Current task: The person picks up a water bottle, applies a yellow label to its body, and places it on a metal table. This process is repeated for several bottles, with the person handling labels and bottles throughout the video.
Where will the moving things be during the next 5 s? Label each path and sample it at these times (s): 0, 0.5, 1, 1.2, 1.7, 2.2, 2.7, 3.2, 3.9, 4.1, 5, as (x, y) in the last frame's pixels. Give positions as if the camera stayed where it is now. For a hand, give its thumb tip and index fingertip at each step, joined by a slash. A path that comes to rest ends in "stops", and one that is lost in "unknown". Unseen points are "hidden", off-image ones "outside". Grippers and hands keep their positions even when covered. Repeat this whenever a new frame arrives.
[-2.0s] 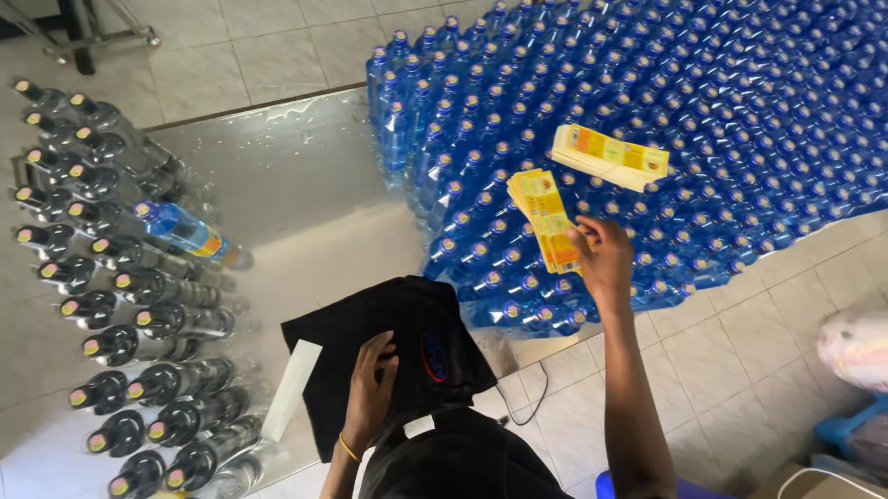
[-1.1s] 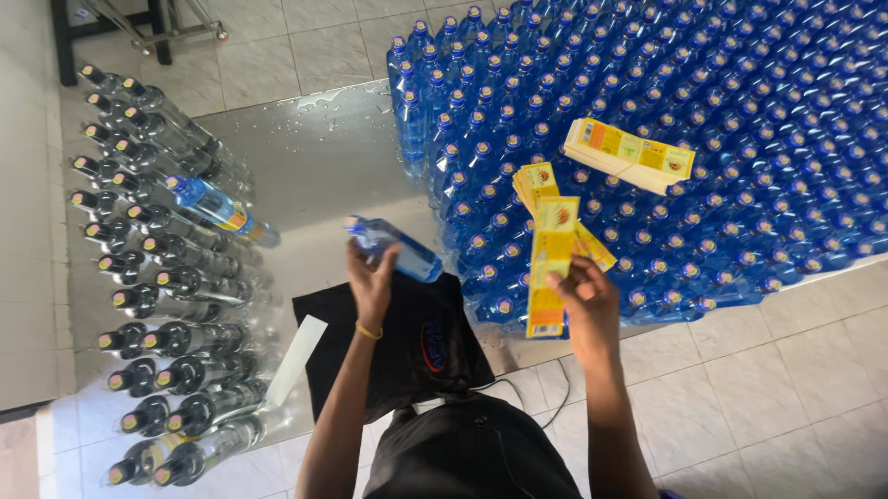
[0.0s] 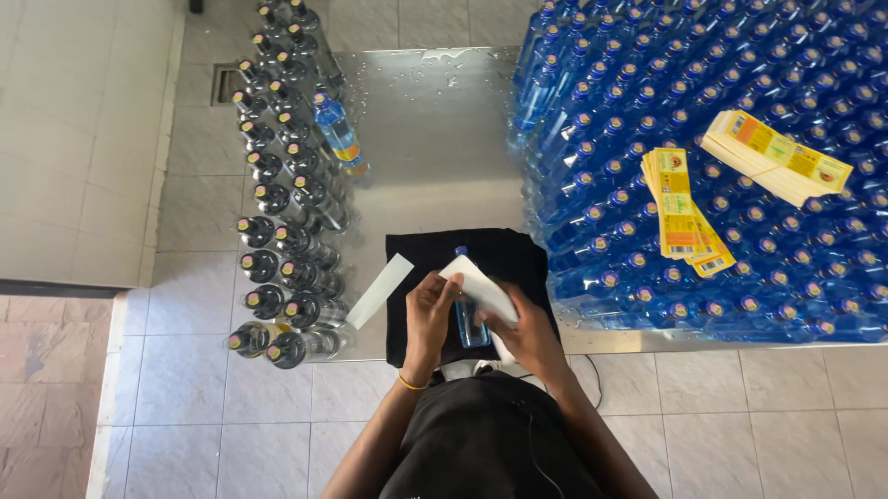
yellow bottle label: (481, 294) (482, 281) (496, 271) (511, 280) (492, 279) (507, 288) (537, 251) (508, 280) (513, 285) (529, 302) (508, 290)
left hand: (457, 276)/(461, 284) (466, 280)/(459, 275) (485, 277)/(482, 278) (489, 278)/(499, 277) (482, 278)/(489, 278) (468, 261)/(474, 257) (483, 272)/(477, 265) (488, 277)/(488, 271) (497, 282)/(492, 268) (518, 303)/(508, 278) (497, 292)/(497, 286)
right hand: (477, 324)/(482, 298) (479, 306)/(483, 272) (493, 298)/(502, 265) (490, 290)/(497, 258) (484, 295)/(487, 271) (512, 284)/(517, 255) (554, 256)/(598, 249) (485, 291)/(496, 256) (509, 285)/(515, 263) (531, 273)/(546, 254) (498, 302)/(500, 269)

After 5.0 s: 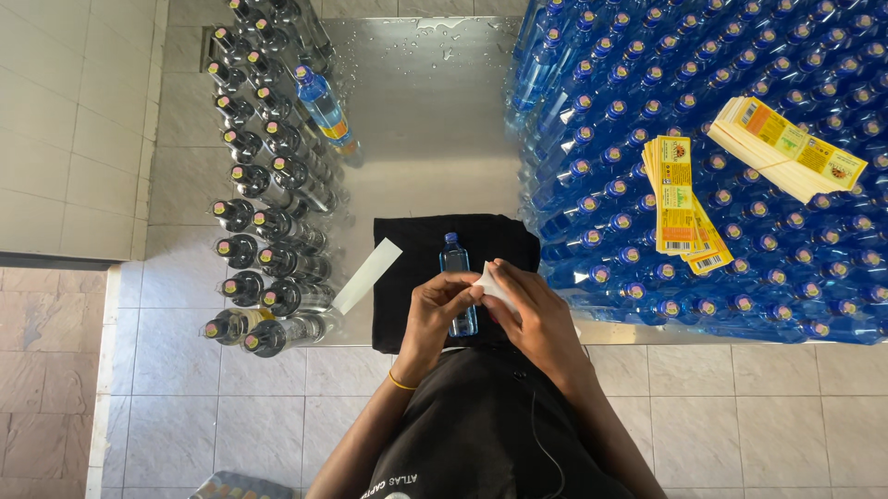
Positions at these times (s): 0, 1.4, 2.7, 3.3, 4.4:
yellow bottle label: (494, 287) (486, 283) (495, 288) (499, 287) (495, 307)
left hand: (482, 288)/(483, 282) (492, 288)/(490, 282) (499, 288)/(503, 289) stops
right hand: (483, 299)/(487, 266) (490, 302)/(491, 276) (500, 293)/(495, 278) (506, 286)/(503, 274) (509, 288)/(507, 282)

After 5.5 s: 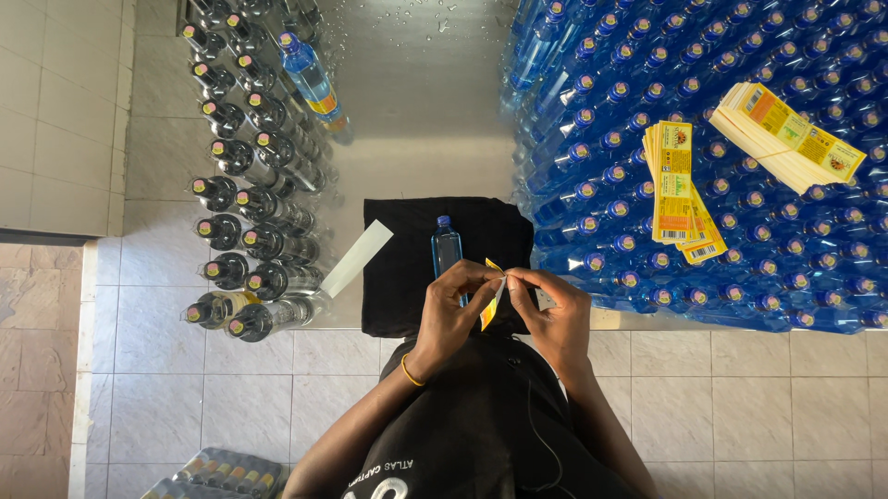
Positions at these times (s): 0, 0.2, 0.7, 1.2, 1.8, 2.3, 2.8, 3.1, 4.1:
yellow bottle label: (491, 297) (490, 297) (493, 295) (489, 295) (484, 278) (480, 268) (476, 267) (491, 264) (470, 274)
white label backing strip: hidden hidden hidden hidden (481, 279) (470, 265) (461, 267) (483, 268) (466, 282)
left hand: (500, 281)/(502, 274) (500, 281)/(501, 275) (497, 282)/(499, 277) (497, 285)/(499, 277) (468, 263)/(473, 261) (472, 258)/(477, 250) (477, 263)/(469, 253) (484, 291)/(489, 257) (463, 285)/(466, 275)
right hand: (511, 277)/(506, 272) (508, 279)/(505, 272) (508, 278)/(504, 272) (504, 280)/(504, 276) (502, 278)/(498, 278) (508, 260)/(503, 253) (496, 268)/(484, 273) (496, 263)/(483, 265) (472, 275)/(463, 278)

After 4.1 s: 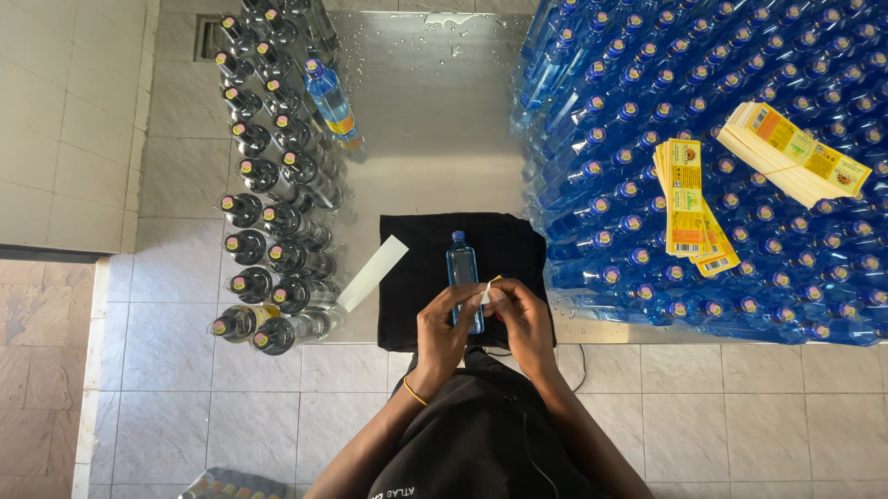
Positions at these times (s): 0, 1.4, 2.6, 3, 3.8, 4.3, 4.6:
yellow bottle label: (490, 288) (505, 266) (476, 288) (463, 301) (465, 310) stops
white label backing strip: (484, 297) (378, 269) stops
left hand: (484, 299)/(486, 289) (424, 287)/(441, 280) (451, 301)/(417, 259) (454, 304)/(448, 304) (455, 303)/(446, 316) stops
right hand: (491, 290)/(482, 292) (508, 303)/(500, 292) (497, 286)/(499, 279) (483, 296)/(487, 296) (482, 310)/(490, 307) stops

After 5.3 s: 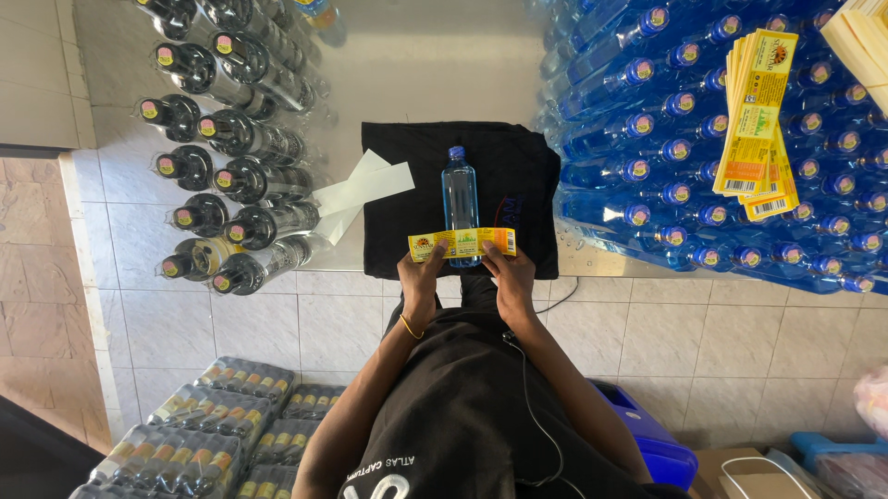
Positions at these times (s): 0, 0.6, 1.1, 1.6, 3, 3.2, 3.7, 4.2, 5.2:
blue plastic water bottle: (461, 207) (461, 207) (461, 206) (470, 197) (463, 186) (460, 186) (481, 198) (440, 193) (454, 186)
yellow bottle label: (462, 243) (462, 243) (461, 240) (475, 247) (494, 226) (492, 226) (519, 246) (471, 246) (454, 214)
left hand: (450, 239)/(442, 252) (451, 238)/(441, 252) (457, 233)/(446, 247) (378, 239)/(416, 214) (457, 119)/(441, 129) (445, 105)/(431, 115) (390, 173)/(426, 116) (375, 190)/(464, 174) (461, 246)/(416, 157)
right hand: (482, 242)/(488, 242) (481, 241)/(487, 241) (460, 255)/(506, 229) (490, 276)/(522, 222) (473, 241)/(525, 186) (481, 261)/(519, 200) (544, 290)/(516, 229) (460, 291)/(504, 216) (441, 241)/(457, 179)

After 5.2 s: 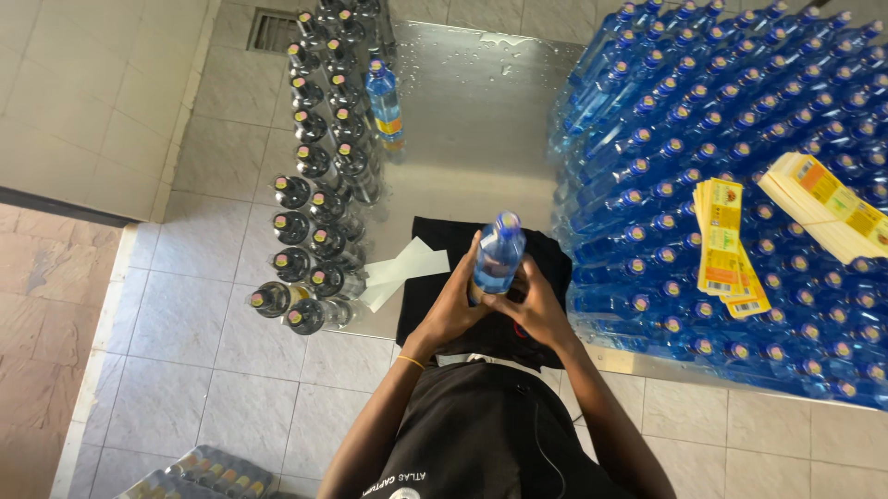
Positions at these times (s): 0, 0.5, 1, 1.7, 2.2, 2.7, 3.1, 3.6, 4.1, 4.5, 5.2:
blue plastic water bottle: (498, 256) (402, 162) (385, 121) (385, 103) stops
yellow bottle label: (493, 283) (404, 179) (387, 145) (390, 124) stops
blue plastic water bottle: hidden hidden hidden hidden hidden (610, 305) (561, 301) (489, 300) (511, 315) stops
yellow bottle label: hidden hidden hidden hidden (734, 235) (737, 239) (767, 238) (750, 247) (578, 284) (547, 280) (558, 322)
fanned pile of yellow labels: (726, 247) (726, 247) (726, 247) (726, 247) (726, 247) (726, 247) (740, 239) (744, 255) stops
left hand: (501, 303)/(475, 228) (439, 327)/(409, 265) (426, 332)/(403, 281) (437, 335)/(427, 290) (512, 303)/(523, 280) (624, 325)/(617, 292) (563, 297)/(540, 269) (504, 276)/(476, 267) (538, 274)/(541, 257) (517, 266)/(515, 263) (536, 282)/(530, 261)
right hand: (482, 300)/(498, 255) (386, 176)/(404, 148) (376, 143)/(397, 110) (391, 146)/(411, 120) (699, 276)/(721, 270) (719, 262)/(747, 253) (762, 267)/(775, 264) (754, 274)/(762, 272) (590, 311)/(591, 300) (547, 313)/(582, 275) (564, 305)/(549, 287)

